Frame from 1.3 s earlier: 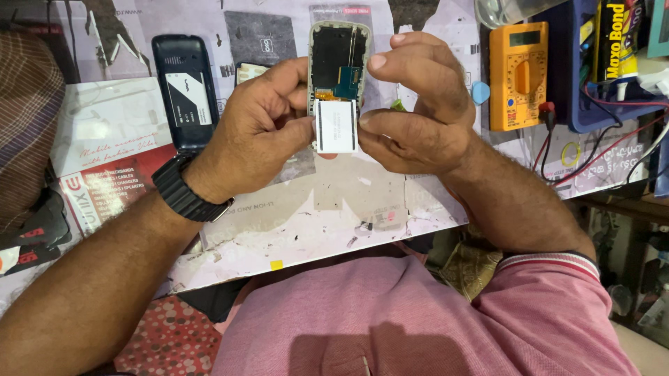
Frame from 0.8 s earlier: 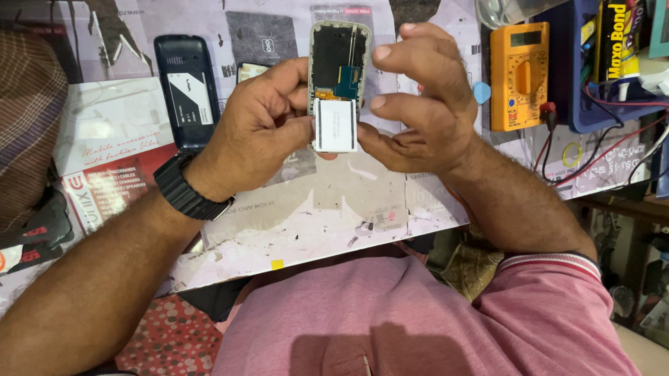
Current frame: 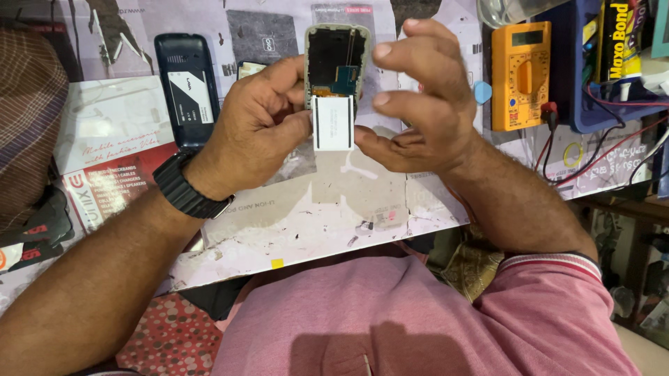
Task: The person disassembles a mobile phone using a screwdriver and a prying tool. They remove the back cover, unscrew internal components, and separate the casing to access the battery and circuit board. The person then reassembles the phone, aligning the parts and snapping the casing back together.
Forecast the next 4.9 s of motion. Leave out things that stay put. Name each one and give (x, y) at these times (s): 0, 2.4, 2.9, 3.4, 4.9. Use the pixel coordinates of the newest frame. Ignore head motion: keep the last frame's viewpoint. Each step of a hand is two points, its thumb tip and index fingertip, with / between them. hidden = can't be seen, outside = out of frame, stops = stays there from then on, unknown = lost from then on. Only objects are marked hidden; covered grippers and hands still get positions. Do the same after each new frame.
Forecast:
opened keypad phone body with attached screen: (334, 86) hidden hidden hidden (290, 77)
black and white phone battery: (191, 98) (191, 98) (191, 98) (203, 95) (379, 14)
right hand: (353, 131)/(385, 101) (334, 155)/(328, 146) (234, 135)/(231, 112) (200, 114)/(220, 82) (397, 20)/outside

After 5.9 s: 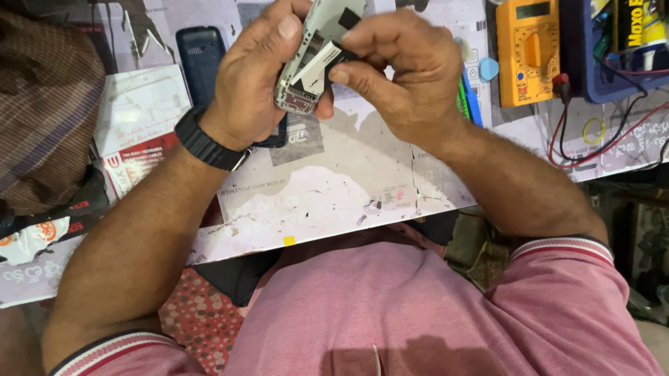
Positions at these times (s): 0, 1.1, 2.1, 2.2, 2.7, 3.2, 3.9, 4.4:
opened keypad phone body with attached screen: (319, 52) (320, 35) (327, 37) (328, 38) (335, 41) stops
left hand: (284, 20)/(325, 27) (325, 38)/(304, 20) (328, 63)/(317, 20) (329, 62)/(320, 19) (336, 68)/(326, 26) (338, 78)/(332, 21) stops
right hand: (340, 68)/(353, 47) (329, 60)/(335, 49) (355, 59)/(346, 50) (356, 58)/(349, 50) (360, 59)/(354, 55) (362, 58)/(363, 58) stops

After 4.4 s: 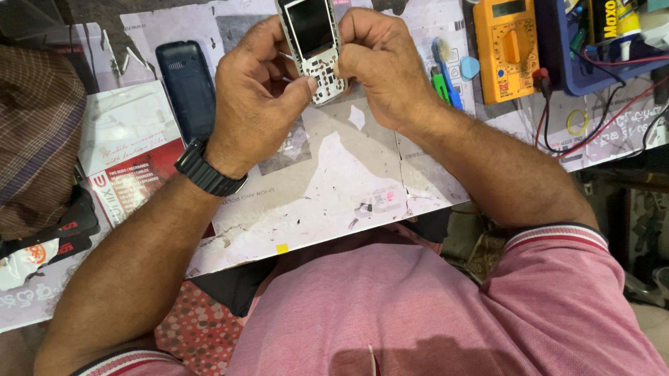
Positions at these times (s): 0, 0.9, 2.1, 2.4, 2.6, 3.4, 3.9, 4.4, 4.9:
opened keypad phone body with attached screen: (314, 47) (313, 43) (303, 32) (304, 32) (304, 33) (307, 36) (306, 35) (307, 41) (313, 44)
left hand: (313, 81)/(308, 29) (313, 78)/(310, 25) (299, 60)/(296, 3) (299, 57)/(297, 4) (299, 58)/(297, 6) (298, 58)/(301, 14) (296, 49)/(296, 7) (299, 64)/(302, 12) (304, 64)/(304, 14)
right hand: (340, 60)/(344, 64) (339, 57)/(342, 60) (333, 47)/outside (330, 50)/outside (330, 50)/outside (328, 58)/(345, 28) (326, 67)/(325, 47) (325, 50)/outside (352, 17)/outside

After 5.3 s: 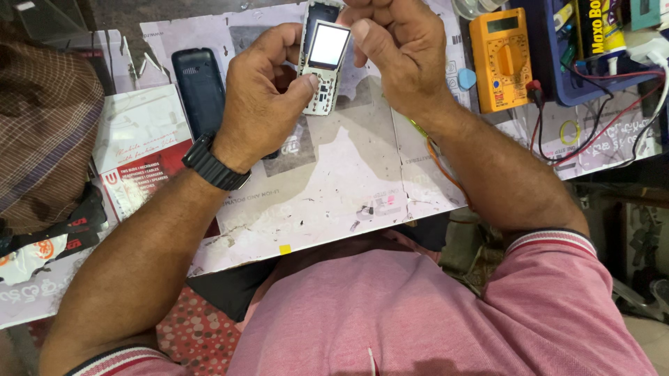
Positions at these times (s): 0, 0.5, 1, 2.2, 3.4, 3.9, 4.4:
right hand: (362, 28)/(350, 10) (360, 29)/(350, 19) (366, 22)/(352, 7) (362, 29)/(348, 19) (352, 39)/(353, 36) stops

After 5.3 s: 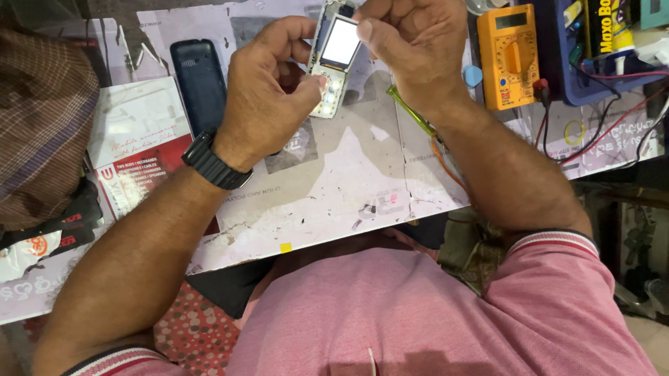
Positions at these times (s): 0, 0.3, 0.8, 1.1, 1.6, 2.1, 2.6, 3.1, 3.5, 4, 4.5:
left hand: (320, 79)/(321, 29) (320, 77)/(316, 23) (320, 79)/(313, 24) stops
right hand: (363, 25)/(369, 28) (367, 22)/(371, 21) (369, 21)/(370, 23) (368, 18)/(371, 15) (372, 16)/(377, 12) (372, 15)/(378, 15) (372, 15)/(380, 18) (368, 21)/(375, 20) (369, 19)/(375, 15) (371, 19)/(378, 17) (371, 39)/(369, 16)

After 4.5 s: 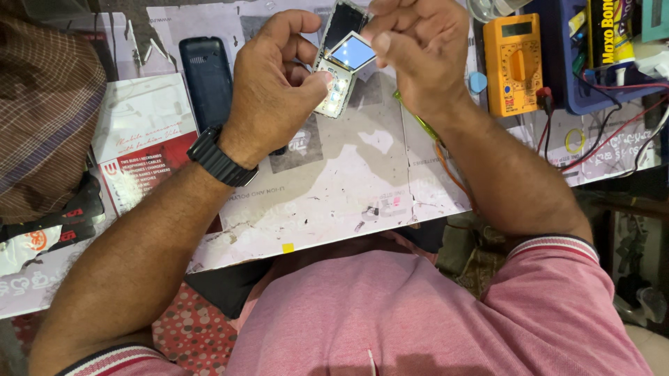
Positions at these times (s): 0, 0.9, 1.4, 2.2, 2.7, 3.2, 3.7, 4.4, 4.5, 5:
opened keypad phone body with attached screen: (341, 60) (353, 66) (351, 73) (350, 78) (350, 78) (348, 78) (337, 63) (330, 50) stops
left hand: (326, 76)/(319, 22) (335, 82)/(325, 45) (338, 81)/(324, 45) (340, 81)/(329, 48) (342, 81)/(327, 41) (340, 80)/(328, 41) (327, 69)/(315, 24) (321, 66)/(315, 17) (319, 67)/(319, 27) (301, 50)/(310, 24)
right hand: (381, 39)/(380, 16) (348, 53)/(351, 19) (341, 60)/(341, 26) (335, 56)/(328, 41) (335, 59)/(326, 41) (335, 59)/(325, 40) (348, 28)/outside (348, 62)/(349, 11) (342, 70)/(348, 11) (334, 72)/(339, 47)

